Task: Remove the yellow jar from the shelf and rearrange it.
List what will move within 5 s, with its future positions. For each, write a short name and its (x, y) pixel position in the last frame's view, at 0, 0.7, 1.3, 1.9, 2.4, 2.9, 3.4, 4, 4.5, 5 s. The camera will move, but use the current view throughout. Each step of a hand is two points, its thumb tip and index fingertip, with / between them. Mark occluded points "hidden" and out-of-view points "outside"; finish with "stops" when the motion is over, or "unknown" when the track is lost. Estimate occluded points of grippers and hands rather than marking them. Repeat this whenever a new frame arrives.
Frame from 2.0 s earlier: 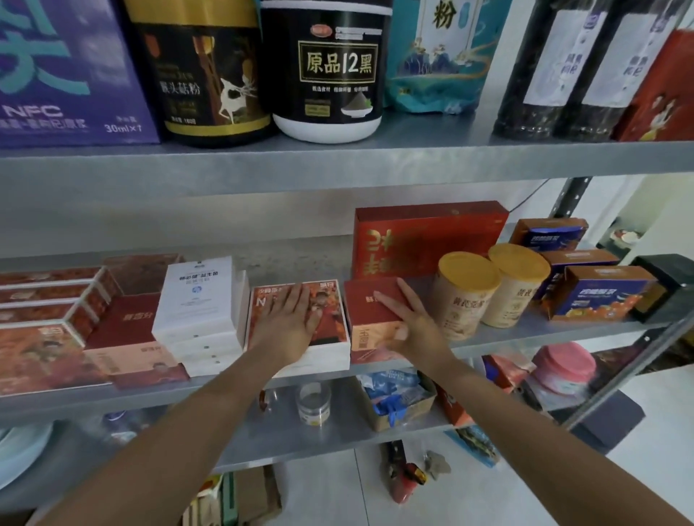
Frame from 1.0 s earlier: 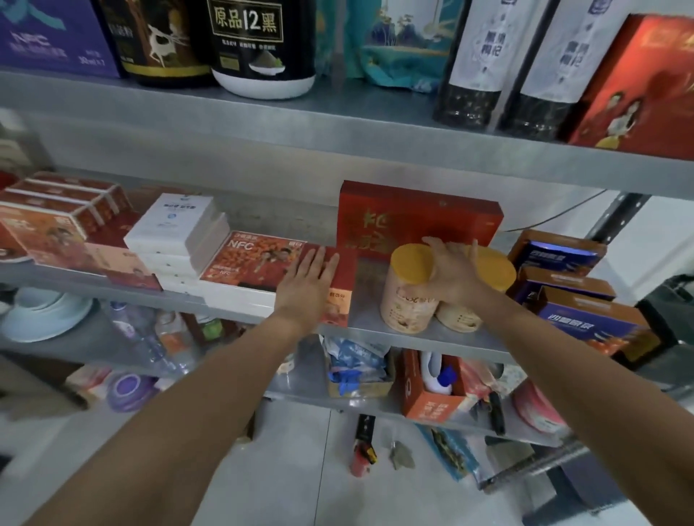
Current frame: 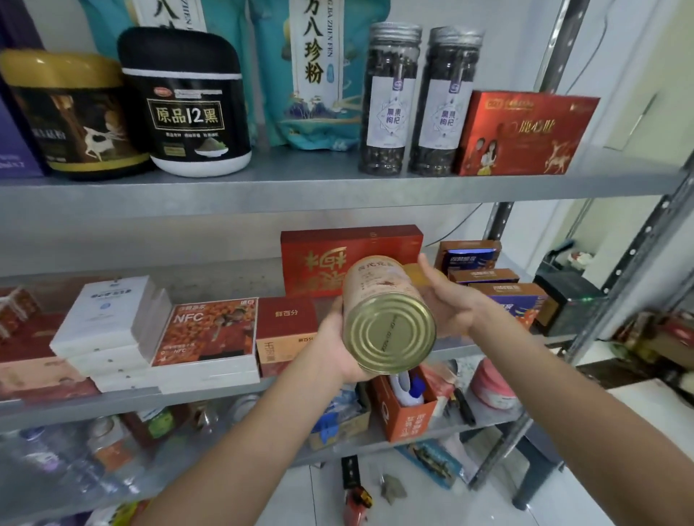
cream jar with yellow lid: (386, 313) (375, 321) (366, 324) (362, 309) (368, 320) (383, 323) (382, 323) (354, 300) (338, 307) (347, 305)
left hand: (360, 292)/(402, 319) (352, 295)/(391, 328) (348, 298)/(391, 328) (362, 304)/(355, 304) (344, 296)/(375, 319) (397, 320)/(379, 305) (369, 294)/(396, 329) (304, 312)/(291, 287) (303, 312)/(295, 288) (332, 300)/(321, 265)
right hand: (409, 255)/(380, 299) (380, 271)/(368, 310) (376, 260)/(379, 282) (344, 271)/(352, 266) (386, 267)/(356, 288) (362, 274)/(383, 289) (388, 269)/(373, 308) (346, 301)/(354, 260) (335, 326)/(334, 270) (385, 277)/(405, 240)

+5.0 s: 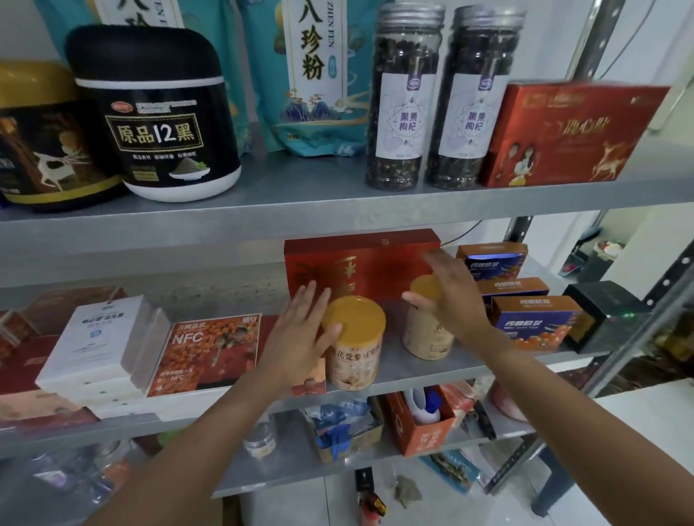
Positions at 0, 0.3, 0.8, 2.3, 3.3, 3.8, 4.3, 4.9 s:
cream jar with yellow lid: (428, 319) (431, 323) (509, 364) (575, 394) (415, 348) (407, 331) (428, 344) (426, 335)
left hand: (340, 323)/(327, 282) (366, 345)/(366, 295) (420, 296)/(450, 314) (478, 359)/(468, 353) (378, 326)/(411, 338) (423, 343)/(381, 298) (399, 325)/(416, 338) (360, 346)/(360, 301)
right hand: (399, 296)/(420, 251) (412, 326)/(434, 280) (472, 286)/(466, 299) (504, 297)/(485, 298) (448, 278)/(426, 296) (416, 279)/(433, 280) (437, 294)/(429, 298) (415, 340)/(433, 303)

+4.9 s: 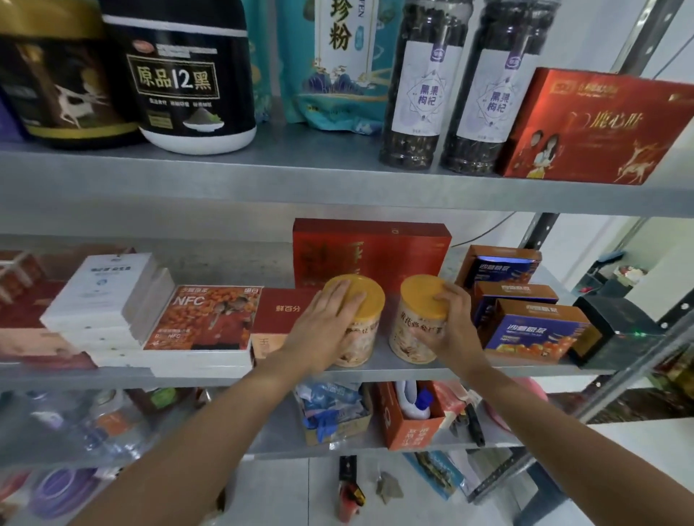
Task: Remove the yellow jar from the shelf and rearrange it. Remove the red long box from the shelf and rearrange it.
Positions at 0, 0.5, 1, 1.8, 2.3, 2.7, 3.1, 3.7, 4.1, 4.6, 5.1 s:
cream jar with yellow lid: (421, 319) (419, 331) (466, 336) stops
long red box with gold lettering: (370, 255) (370, 255) (370, 255) (375, 238) (370, 274) (384, 326) (406, 445) (416, 410) (427, 442) (439, 442) (467, 439)
left hand: (356, 329)/(362, 285) (362, 323)/(360, 282) (282, 239)/(260, 243) (302, 251)/(305, 236) (257, 307)/(260, 267) (189, 371)/(132, 265) (195, 369)/(175, 311) (236, 390)/(263, 388) (229, 342)/(260, 355) outside/(380, 439) (269, 386)/(300, 382)
right hand: (412, 332)/(435, 297) (418, 314)/(427, 293) (452, 240)/(456, 249) (444, 248)/(457, 231) (468, 298)/(493, 278) (571, 328)/(623, 303) (582, 394)/(595, 331) (577, 377)/(542, 360) (583, 404)/(559, 404) (549, 522)/(504, 492) (543, 474)/(508, 430)

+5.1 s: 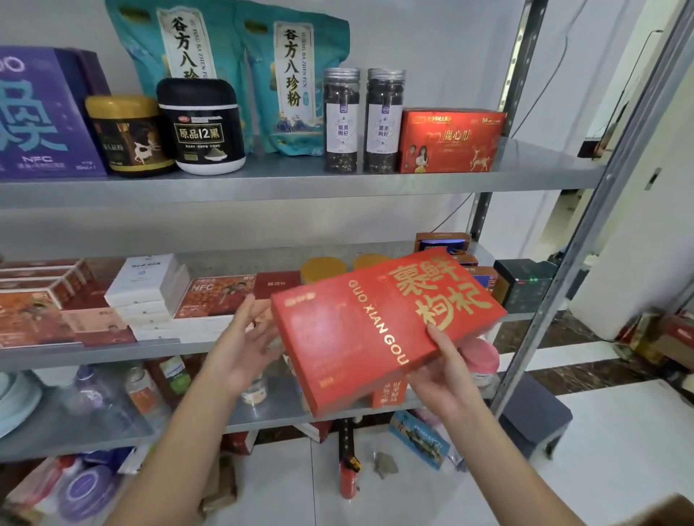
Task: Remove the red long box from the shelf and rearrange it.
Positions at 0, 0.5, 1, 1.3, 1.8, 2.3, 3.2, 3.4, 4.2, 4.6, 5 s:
long red box with gold lettering: (385, 325) (395, 312) (385, 319) (392, 324) (369, 319) (394, 307) (387, 315) (412, 306) (387, 336) (393, 305) (370, 257)
left hand: (263, 294)/(283, 303) (316, 322)/(315, 314) (296, 332)/(292, 298) (289, 356)/(283, 302) (389, 351)/(409, 273) (379, 336)/(390, 301) (290, 293)/(296, 288) (306, 297)/(297, 281) (319, 312)/(311, 285) (321, 311)/(314, 270) (283, 291)/(279, 244)
right hand: (419, 327)/(413, 322) (435, 321)/(415, 324) (471, 349)/(454, 328) (468, 367)/(461, 322) (411, 351)/(439, 309) (438, 325)/(413, 339) (446, 338)/(437, 324) (460, 334)/(468, 314) (425, 362)/(438, 310) (478, 266)/(463, 275) (447, 254)/(441, 238)

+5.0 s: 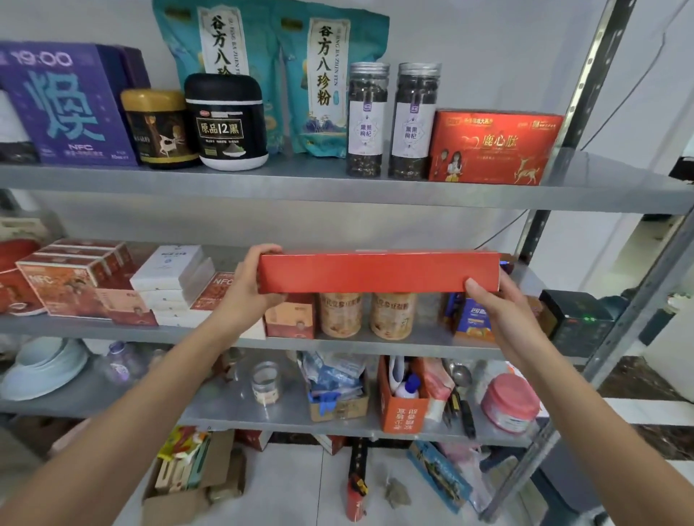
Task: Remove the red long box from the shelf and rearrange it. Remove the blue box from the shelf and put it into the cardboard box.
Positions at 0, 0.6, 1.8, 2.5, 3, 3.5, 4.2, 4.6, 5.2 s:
long red box with gold lettering: (378, 272) (355, 239) (343, 254) stops
blue and orange box: (477, 318) (477, 318) (477, 318) (505, 303) (499, 301) (502, 303) (493, 289) (502, 301) (513, 298)
left hand: (284, 297)/(283, 248) (280, 254)/(287, 229) (419, 278)/(397, 253) (431, 290)/(408, 256) (466, 283)/(457, 266) (459, 285)/(460, 296) (498, 312)/(494, 300) (488, 297)/(483, 299) (484, 296)/(476, 274)
right hand: (466, 279)/(467, 259) (409, 230)/(421, 228) (514, 314)/(532, 302) (529, 314)/(526, 303) (529, 305)/(527, 295) (517, 310)/(516, 305) (495, 310)/(497, 278) (516, 316)/(501, 319) (528, 319)/(517, 314)

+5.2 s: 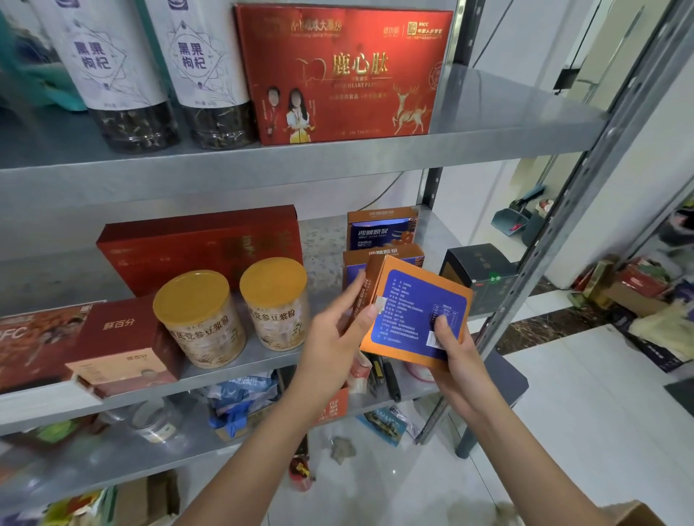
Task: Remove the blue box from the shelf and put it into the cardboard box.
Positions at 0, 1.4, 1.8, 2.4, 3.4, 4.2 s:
blue and orange box: (413, 311) (416, 320) (421, 324) (427, 328) (418, 328) (422, 325)
left hand: (378, 308)/(368, 270) (379, 331)/(359, 270) (405, 328)/(355, 273) (402, 327)/(376, 277) (395, 338)/(359, 275) (375, 314)/(358, 267)
right hand: (436, 313)/(424, 301) (443, 314)/(421, 311) (445, 316)/(431, 315) (449, 322)/(435, 320) (447, 317)/(436, 315) (440, 331)/(454, 314)

